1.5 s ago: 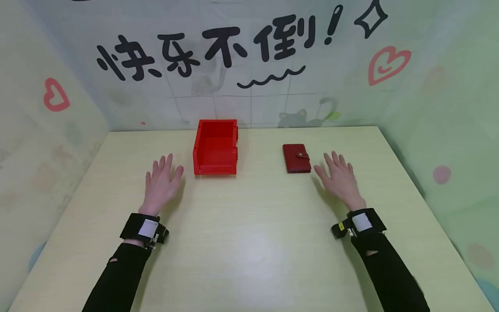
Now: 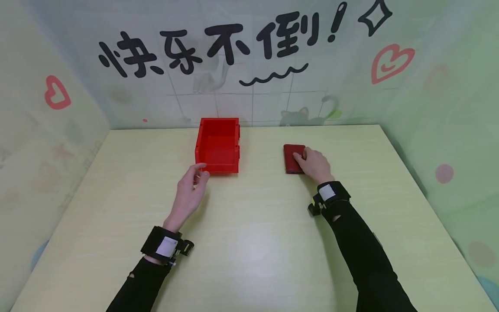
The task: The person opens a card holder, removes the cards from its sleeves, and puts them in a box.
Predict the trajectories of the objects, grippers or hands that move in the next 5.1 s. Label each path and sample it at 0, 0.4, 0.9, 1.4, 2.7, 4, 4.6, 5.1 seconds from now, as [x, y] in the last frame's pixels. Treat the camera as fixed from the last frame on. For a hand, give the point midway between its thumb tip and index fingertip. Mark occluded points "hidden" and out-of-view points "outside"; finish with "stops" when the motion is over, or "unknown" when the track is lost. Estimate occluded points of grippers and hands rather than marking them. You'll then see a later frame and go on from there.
red card holder: [295, 159] [286, 170] [276, 183] [267, 191] [260, 202] [262, 204] stops
left hand: [206, 169] [215, 175] [230, 185] [246, 197] [250, 202] [256, 195] [266, 198] [266, 196]
right hand: [295, 159] [287, 169] [278, 180] [269, 188] [262, 201] [288, 200] [276, 202] [275, 200]

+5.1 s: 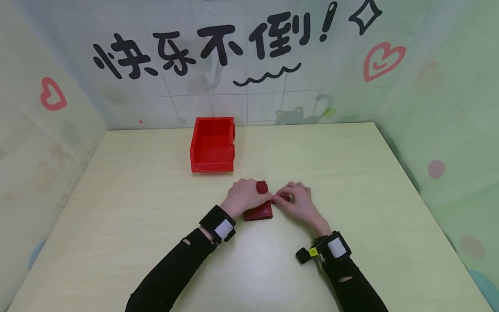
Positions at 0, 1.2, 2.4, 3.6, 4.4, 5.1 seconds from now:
red card holder: [258, 204] [248, 202] [244, 204] [245, 205] hidden hidden
black VIP card: hidden [256, 201] [256, 201] [256, 201] [251, 202] [237, 200]
left hand: [261, 195] [234, 184] [227, 193] [240, 195] [241, 197] [232, 191]
right hand: [269, 198] [261, 191] stops

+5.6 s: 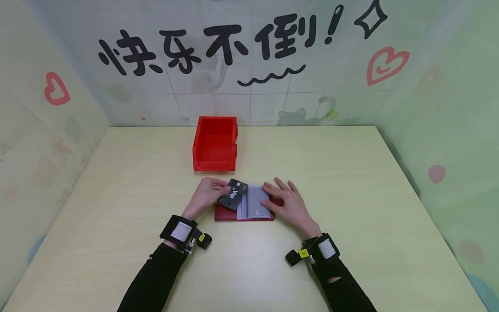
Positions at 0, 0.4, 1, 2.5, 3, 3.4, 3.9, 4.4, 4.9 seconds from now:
black VIP card: [233, 194] [222, 173] [219, 149] [227, 155] stops
left hand: [227, 184] [215, 166] [210, 145] [224, 159] [224, 160] [229, 169] [241, 196] stops

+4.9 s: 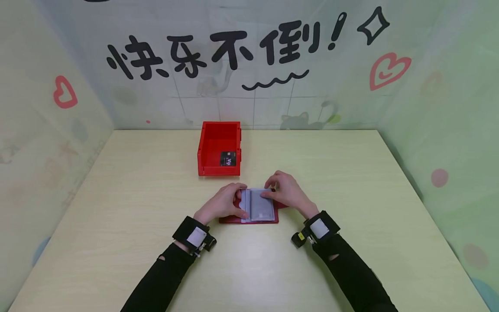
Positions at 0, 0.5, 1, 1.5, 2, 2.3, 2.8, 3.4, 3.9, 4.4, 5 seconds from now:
left hand: [245, 199] [245, 199] [242, 199] [239, 189] [236, 192] [233, 194] [231, 190] [248, 196] [248, 199] [249, 199] [245, 196]
right hand: [260, 192] [260, 191] [260, 194] [251, 197] [250, 201] [256, 196] stops

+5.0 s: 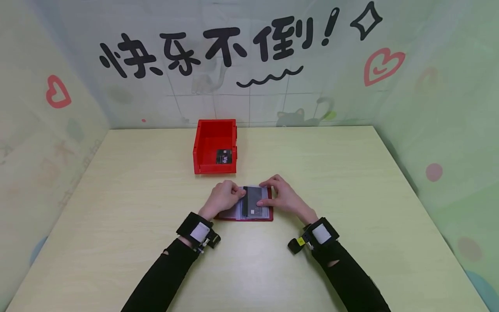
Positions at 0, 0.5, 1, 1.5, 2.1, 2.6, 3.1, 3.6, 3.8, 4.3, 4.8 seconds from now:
black chip card: [253, 202] [252, 202] [244, 202] [234, 198] [223, 174] [221, 159] [221, 149] [224, 153] stops
left hand: [241, 193] [244, 196] [237, 197] [227, 191] [214, 169] [211, 155] [212, 144] [218, 149] [219, 153] [222, 163] [222, 161]

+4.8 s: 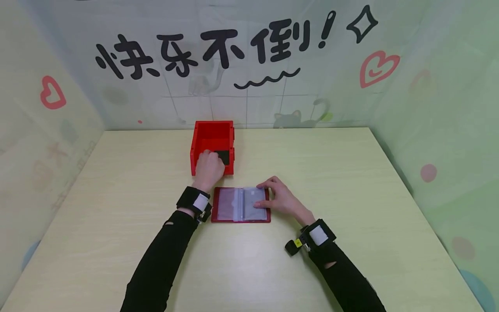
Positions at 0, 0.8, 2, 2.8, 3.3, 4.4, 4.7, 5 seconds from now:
left hand: [219, 162] [234, 194] [233, 189] [223, 186] [240, 192] stops
right hand: [252, 195] [252, 193] [242, 197] [253, 195] stops

